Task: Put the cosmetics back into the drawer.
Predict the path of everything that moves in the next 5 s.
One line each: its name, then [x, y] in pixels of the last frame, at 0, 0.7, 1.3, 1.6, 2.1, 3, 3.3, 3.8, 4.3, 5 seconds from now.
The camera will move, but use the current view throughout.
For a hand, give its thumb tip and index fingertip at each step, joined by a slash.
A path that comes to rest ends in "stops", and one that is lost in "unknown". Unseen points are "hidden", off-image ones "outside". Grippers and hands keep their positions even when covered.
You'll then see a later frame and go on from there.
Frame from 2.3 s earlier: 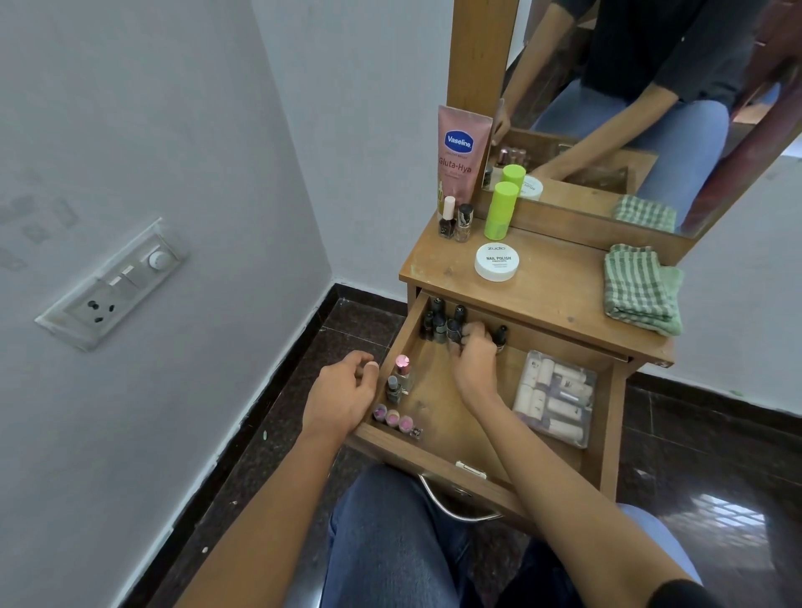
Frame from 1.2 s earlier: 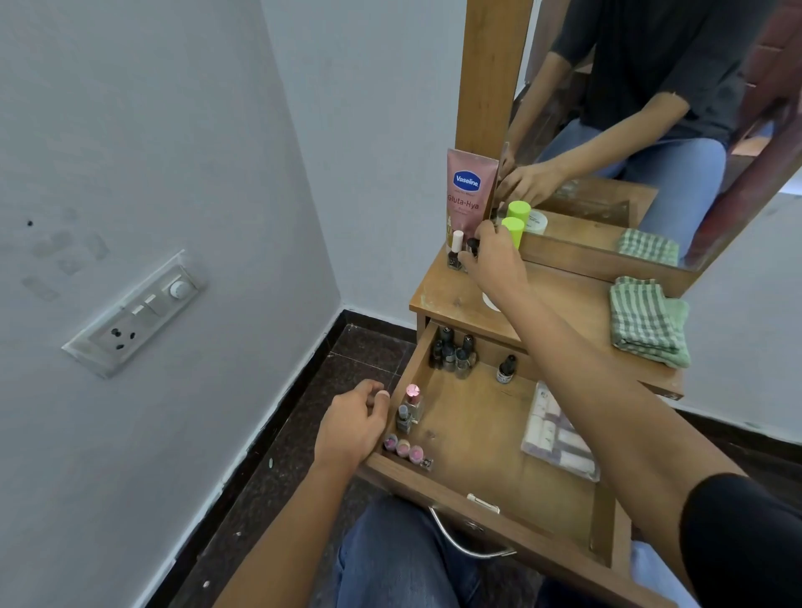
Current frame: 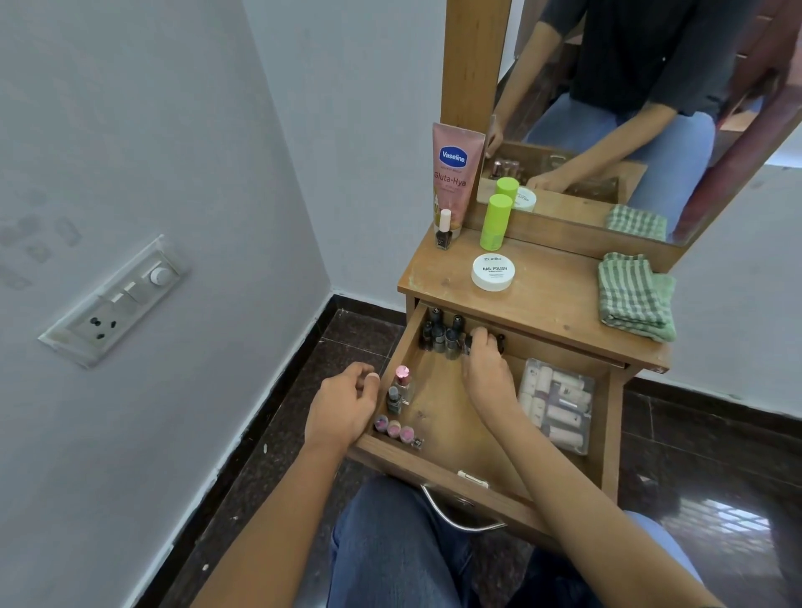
white-capped dark nail polish bottle: [444, 229] [444, 229] [444, 229] [444, 229] [441, 229] [473, 352] [469, 348] stops
lime green bottle: [495, 222] [495, 222] [495, 222] [495, 222] [495, 222] [495, 222] [495, 222] [495, 222] [495, 222] [512, 227]
right hand: [475, 355]/[473, 344] [469, 359]/[464, 368] [469, 357]/[465, 357] [439, 324]/[438, 339] [449, 222]/[445, 194] [475, 352]/[473, 344] [473, 347]/[471, 341] [469, 342]/[469, 332] [516, 225]/[507, 193] [506, 223]/[524, 197]

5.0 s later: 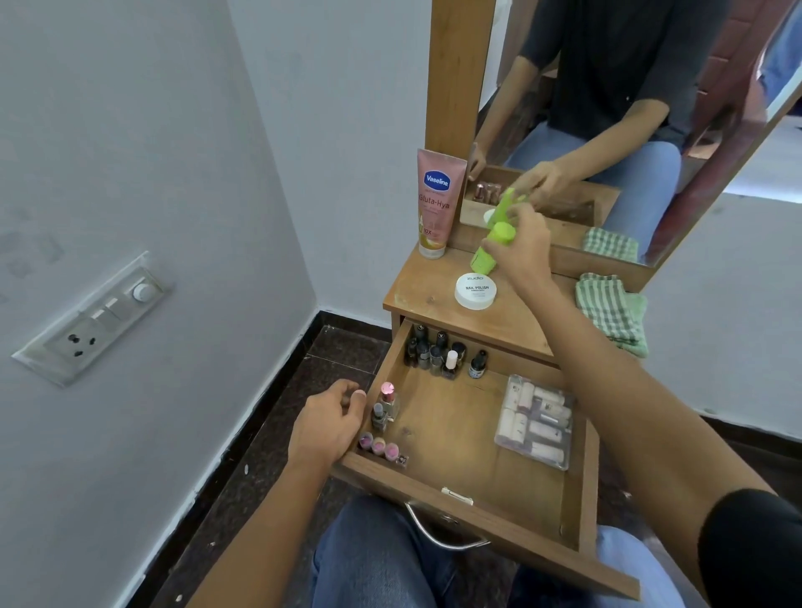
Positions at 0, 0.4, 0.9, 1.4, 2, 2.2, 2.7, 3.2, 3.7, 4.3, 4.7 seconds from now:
lime green bottle: [493, 248] [516, 296] [510, 384] [496, 384] [496, 378] [496, 371] [498, 367] [501, 370] [503, 369] [498, 376] [498, 376]
right hand: [487, 244]/[504, 220] [529, 288]/[528, 268] [523, 385]/[502, 360] [521, 391]/[490, 367] [486, 394]/[507, 368] [488, 389]/[506, 365] [494, 390]/[511, 374] [486, 388]/[514, 371] [490, 383]/[516, 372] [472, 297]/[484, 263] [461, 304]/[467, 272]

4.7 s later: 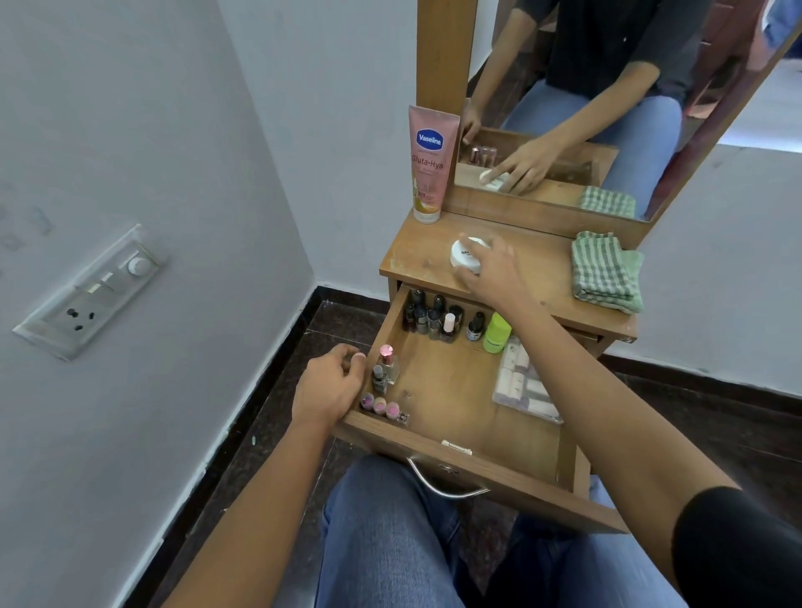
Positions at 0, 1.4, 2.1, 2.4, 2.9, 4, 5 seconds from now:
round white jar: [467, 255] [411, 347] [419, 341] stops
pink Vaseline lotion tube: [430, 163] [430, 163] [430, 163] [430, 163] [434, 165] [491, 435] [483, 434]
left hand: [358, 350]/[360, 351] [358, 351]/[359, 353] [357, 351]/[358, 352] [357, 351]/[358, 351] [357, 350]/[358, 350] [358, 350]/[358, 353] [398, 377]/[386, 338]
right hand: [458, 266]/[463, 235] [429, 358]/[431, 350] [428, 242]/[432, 233] [440, 143]/[461, 139] [443, 148]/[454, 149] [472, 414]/[473, 407] [481, 483]/[497, 420]

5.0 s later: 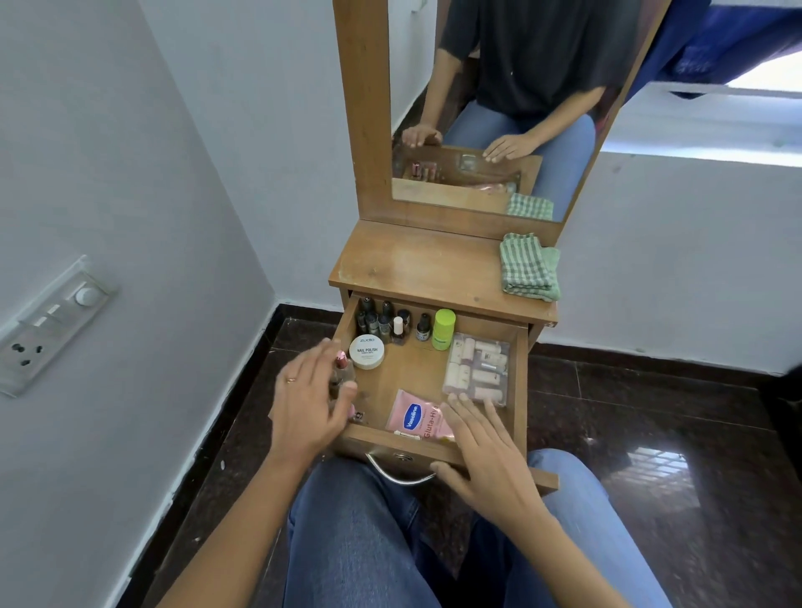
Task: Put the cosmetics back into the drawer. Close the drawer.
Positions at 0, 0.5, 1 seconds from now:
wooden drawer with metal handle: [424, 394] [427, 356] [442, 323]
left hand: [347, 376]/[336, 343] [391, 345]/[376, 317] [432, 315]/[414, 290]
right hand: [429, 463]/[441, 406] [443, 403]/[472, 345] [468, 327]/[498, 275]

